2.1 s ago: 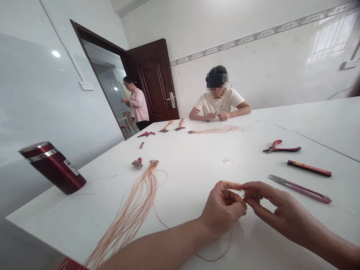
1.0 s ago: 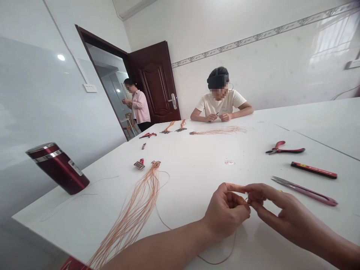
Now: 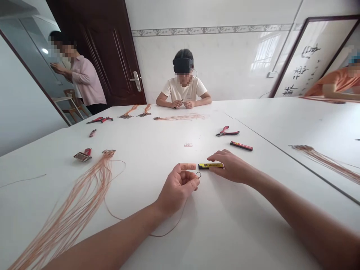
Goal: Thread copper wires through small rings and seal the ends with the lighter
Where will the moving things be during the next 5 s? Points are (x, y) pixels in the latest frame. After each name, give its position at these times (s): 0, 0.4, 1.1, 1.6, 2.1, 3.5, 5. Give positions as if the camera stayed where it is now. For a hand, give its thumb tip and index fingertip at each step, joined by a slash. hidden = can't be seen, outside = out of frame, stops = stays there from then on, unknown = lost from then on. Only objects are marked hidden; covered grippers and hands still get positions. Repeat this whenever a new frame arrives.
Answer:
yellow and black lighter: (211, 166) (207, 163) (208, 175) (207, 176) hidden (204, 173) (204, 173)
pink thread snips: (232, 163) (232, 163) (232, 163) (232, 163) (232, 163) (201, 167) (201, 170)
copper wire with small ring: (197, 175) (197, 174) (195, 171) (195, 173) (196, 172) (192, 169) (195, 172)
left hand: (198, 180)/(196, 169) (197, 178)/(195, 168) (196, 175)/(192, 165) (197, 176)/(194, 166) (197, 177)/(194, 167) (193, 173)/(192, 165) (197, 175)/(194, 167)
right hand: (212, 167)/(207, 162) (212, 166)/(204, 165) (201, 163)/(208, 183) (203, 168)/(208, 184) (202, 165)/(208, 176) (201, 172)/(193, 161) (199, 172)/(202, 176)

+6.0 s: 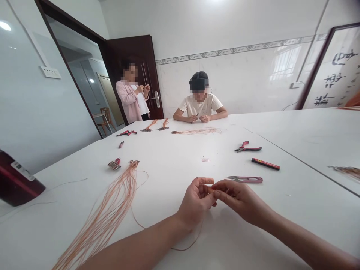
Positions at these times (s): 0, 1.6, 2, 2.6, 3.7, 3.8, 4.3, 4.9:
copper wire with small ring: (211, 190) outside outside hidden hidden hidden hidden hidden
left hand: (219, 192)/(214, 183) (228, 207)/(228, 203) (229, 205)/(229, 204) (201, 186)/(204, 179) (151, 174)/(152, 166) (151, 170)/(152, 163) (148, 167)/(153, 162) (146, 165)/(147, 159)
right hand: (217, 190)/(213, 196) outside (355, 154)/outside (224, 180)/(222, 181) (230, 183)/(229, 190) (230, 183)/(230, 190) (232, 184)/(232, 192) (232, 186)/(233, 194)

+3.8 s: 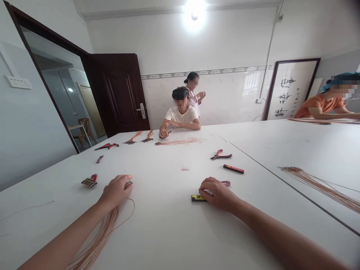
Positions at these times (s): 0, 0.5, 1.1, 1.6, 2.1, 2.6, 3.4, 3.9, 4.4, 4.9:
copper wire with small ring: hidden hidden hidden hidden hidden hidden (126, 176) (180, 175) (196, 189) (195, 193)
left hand: (131, 186)/(133, 178) (128, 183)/(134, 177) (126, 181)/(127, 175) (125, 182)/(131, 176) (126, 181)/(132, 175) (129, 185)/(135, 178) (128, 178)/(128, 173) (179, 182)/(179, 173) (196, 194)/(198, 185) (195, 200)/(199, 189)
right hand: (203, 191)/(203, 197) (204, 192)/(205, 199) (204, 193)/(206, 201) (204, 193)/(207, 202) (204, 193)/(207, 202) (204, 194)/(207, 203) (204, 193)/(208, 203) (200, 187)/(197, 192) (199, 189)/(202, 198) (199, 194)/(200, 201)

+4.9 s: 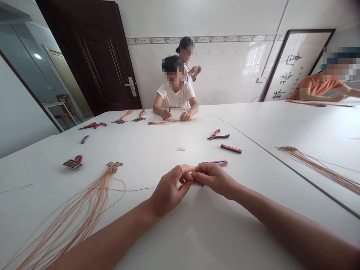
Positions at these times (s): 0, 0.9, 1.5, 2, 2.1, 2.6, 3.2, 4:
pink thread snips: (220, 164) (220, 164) (220, 164) (220, 164) (220, 164) (220, 164) (210, 164) (194, 170)
copper wire with small ring: (191, 175) (189, 174) (190, 174) (189, 173) (188, 172) (179, 166) (181, 167) (185, 170)
left hand: (191, 182)/(196, 170) (188, 175)/(184, 166) (188, 174)/(186, 168) (188, 174)/(185, 168) (187, 173)/(184, 167) (179, 169)/(176, 163) (180, 170)/(178, 165) (183, 173)/(182, 166)
right hand: (195, 175)/(195, 182) (193, 175)/(194, 181) (194, 175)/(194, 180) (193, 175)/(194, 180) (197, 173)/(197, 178) (196, 182)/(192, 178) (214, 165)/(213, 167) (194, 176)/(188, 167)

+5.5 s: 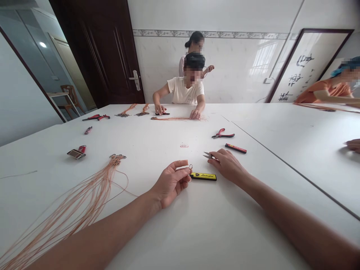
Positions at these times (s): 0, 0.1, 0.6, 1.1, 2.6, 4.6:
yellow and black lighter: (203, 176) (203, 176) (203, 176) (202, 165) (201, 172) (207, 175)
pink thread snips: (213, 157) (213, 158) (216, 161) (220, 164) stops
copper wire with small ring: (190, 167) (190, 167) (190, 167) (190, 166) (193, 168) outside
left hand: (190, 170)/(187, 163) (190, 170)/(187, 163) (189, 170)/(187, 163) (189, 170)/(187, 164) (192, 170)/(190, 166) (202, 184)/(202, 182)
right hand: (210, 159)/(211, 161) (210, 160)/(214, 164) (203, 167)/(201, 162) (205, 164)/(206, 172) (200, 163)/(208, 179) (317, 156)/(319, 160)

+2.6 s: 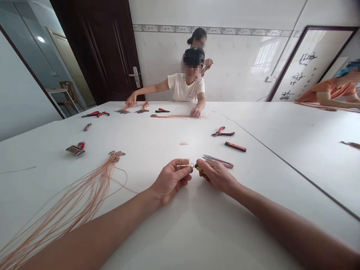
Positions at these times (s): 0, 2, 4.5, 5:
yellow and black lighter: (200, 170) (207, 172) stops
copper wire with small ring: (192, 166) (289, 150) stops
left hand: (191, 168)/(189, 164) (200, 182)/(201, 180) unknown
right hand: (199, 160)/(207, 177) (317, 155)/(319, 159) (225, 158)/(224, 159) (225, 159)/(224, 160)

